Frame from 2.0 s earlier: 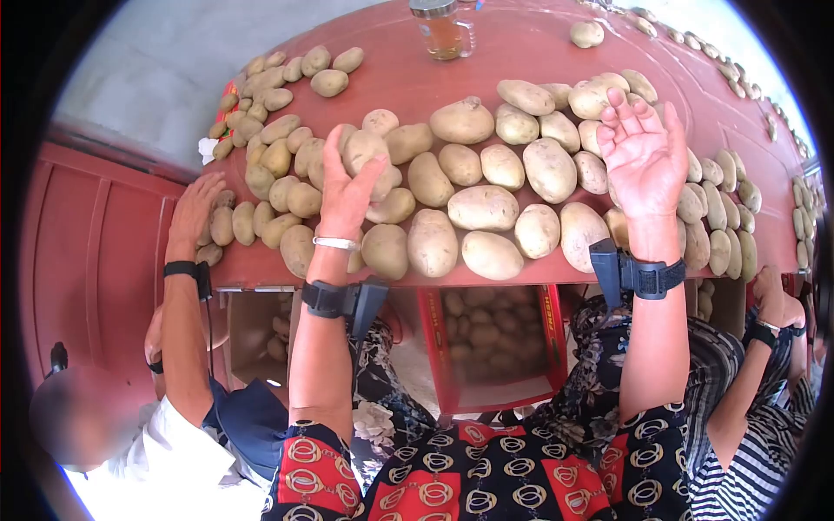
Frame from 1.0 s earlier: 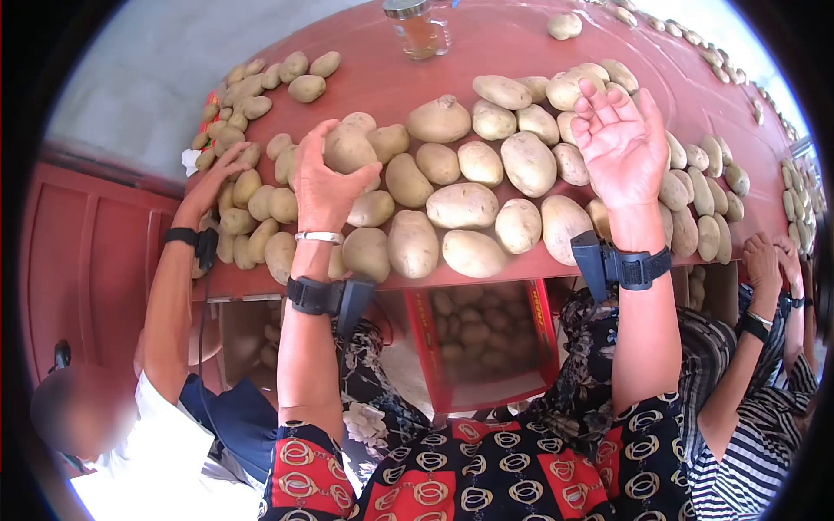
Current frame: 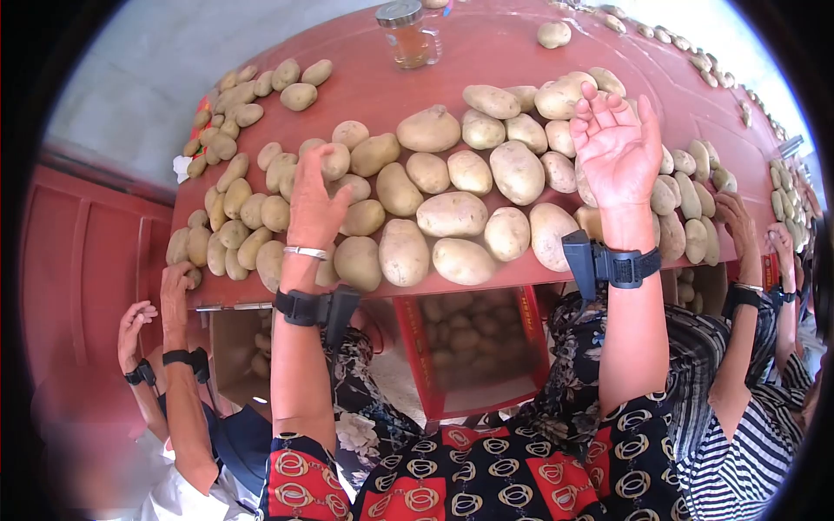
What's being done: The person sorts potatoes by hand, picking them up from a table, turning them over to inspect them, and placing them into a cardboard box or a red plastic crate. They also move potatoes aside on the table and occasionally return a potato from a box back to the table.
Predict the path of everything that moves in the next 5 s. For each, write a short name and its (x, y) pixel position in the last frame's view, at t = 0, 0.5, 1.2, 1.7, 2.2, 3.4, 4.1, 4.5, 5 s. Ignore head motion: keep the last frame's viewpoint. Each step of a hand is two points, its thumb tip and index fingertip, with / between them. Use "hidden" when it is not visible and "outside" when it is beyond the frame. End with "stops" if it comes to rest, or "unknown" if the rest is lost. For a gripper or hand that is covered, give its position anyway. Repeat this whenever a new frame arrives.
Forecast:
oblong tan potato: (491, 100) (491, 100) (491, 100) (491, 100) (488, 102) (309, 210) (326, 209) stops
left hand: (349, 197)/(337, 146) (318, 184)/(283, 154) (290, 222)/(263, 211) (319, 248)/(304, 231) (318, 251)/(301, 233) (312, 256)/(302, 236) (311, 242)/(303, 227) (306, 219)/(298, 219) (310, 235)/(306, 233)
right hand: (644, 99)/(610, 101) (653, 106)/(623, 107) (646, 108)/(615, 107) (641, 105)/(617, 106) (499, 93)/(512, 77) (328, 241)/(313, 226) (462, 335)/(472, 332) (481, 334)/(477, 325) (444, 332)/(445, 323)

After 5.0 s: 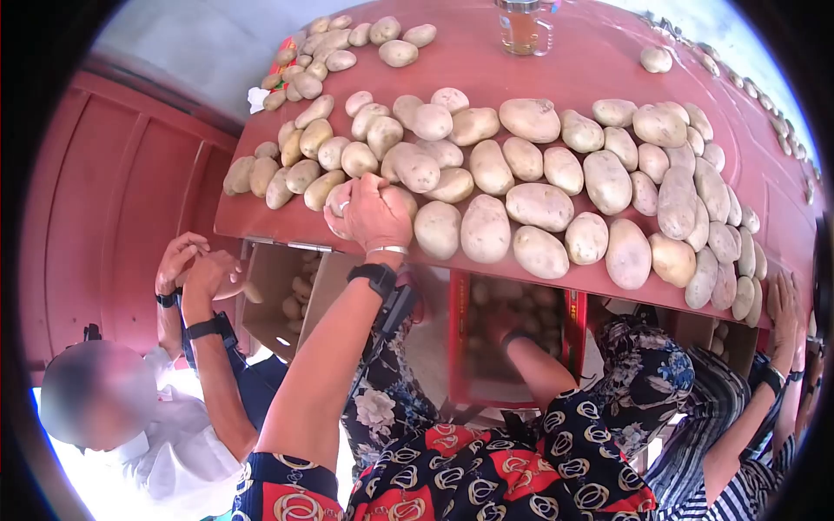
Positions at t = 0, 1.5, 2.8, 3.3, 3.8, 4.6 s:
pale oblong potato: hidden hidden hidden hidden (478, 343) (496, 106)
right hand: (485, 320)/(488, 312) (468, 137)/(484, 112) (702, 311)/(700, 296) (740, 315)/(737, 300) (488, 324)/(453, 319) (496, 90)/(517, 75)

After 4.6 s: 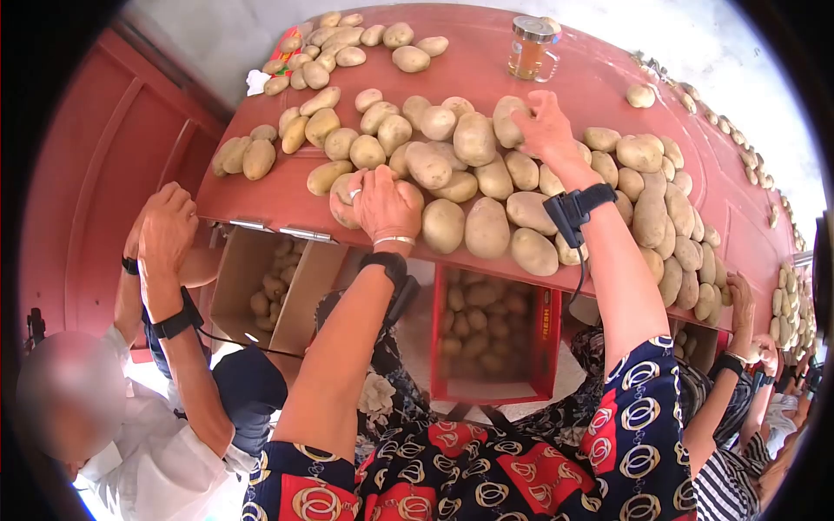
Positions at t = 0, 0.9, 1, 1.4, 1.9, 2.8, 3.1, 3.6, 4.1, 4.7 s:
large long speckled potato: hidden hidden hidden hidden hidden (466, 225) (472, 193) (445, 183) (457, 191) (457, 191)
right hand: (515, 108)/(531, 97) (481, 330)/(485, 329) (478, 308)/(477, 301) (634, 288)/(633, 277) (723, 272)/(717, 262) (491, 250)/(481, 216) (489, 220)/(485, 183) (447, 210)/(469, 186) (483, 346)/(488, 346) (514, 300)/(516, 291)

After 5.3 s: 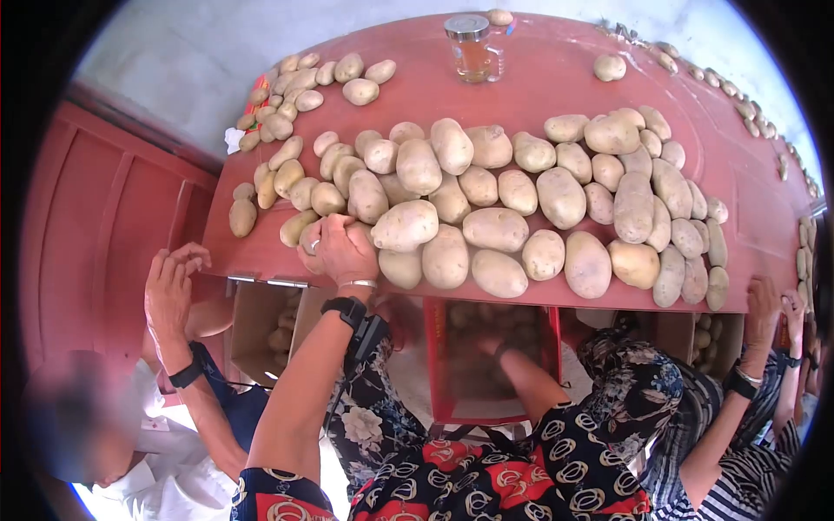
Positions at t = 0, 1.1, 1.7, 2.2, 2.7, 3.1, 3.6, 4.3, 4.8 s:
short cream oval potato: hidden hidden hidden hidden hidden hidden (471, 293) (473, 194) (473, 194)
right hand: (489, 342)/(493, 333) (524, 176)/(520, 137) (471, 338)/(477, 337) (485, 335)/(484, 329) (473, 331)/(471, 327) (443, 364)/(444, 350) (458, 324)/(461, 278) (488, 492)/(499, 478) outside

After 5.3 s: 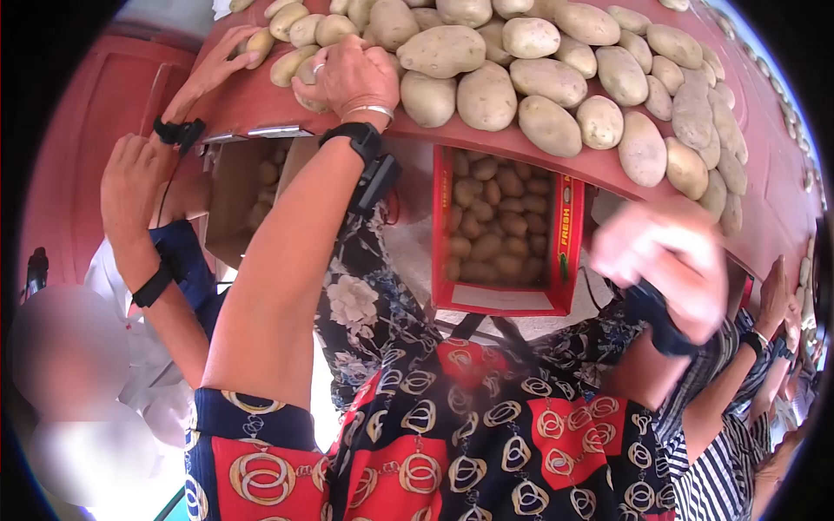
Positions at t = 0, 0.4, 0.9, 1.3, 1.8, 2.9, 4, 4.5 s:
small yellowish oblong potato: hidden hidden hidden (477, 237) (665, 22) (635, 40) stops
small beige potato: hidden hidden hidden hidden hidden hidden (476, 220) (691, 61)
right hand: (640, 252)/(620, 269) (524, 224)/(520, 220) (497, 268)/(501, 254) (473, 247)/(478, 236) (655, 30)/(672, 14) (537, 201)/(534, 200) (479, 241)/(471, 203) (694, 49)/(706, 43)

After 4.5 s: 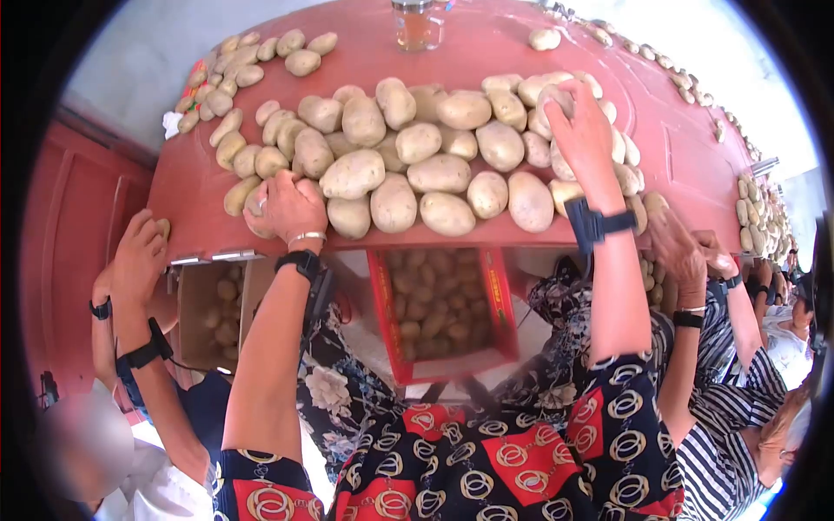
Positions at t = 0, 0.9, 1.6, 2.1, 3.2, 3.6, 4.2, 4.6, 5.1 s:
small beige potato: (555, 107) (539, 119) stops
small round pale potato: hidden hidden hidden (436, 328) (547, 164) stops
right hand: (551, 100)/(562, 86) (456, 280)/(449, 277) (450, 320)/(454, 320) (433, 328)/(439, 320) (520, 174)/(535, 156) (416, 306)/(412, 302) (696, 214)/(692, 199) (433, 327)/(437, 324) (459, 268)/(447, 239)

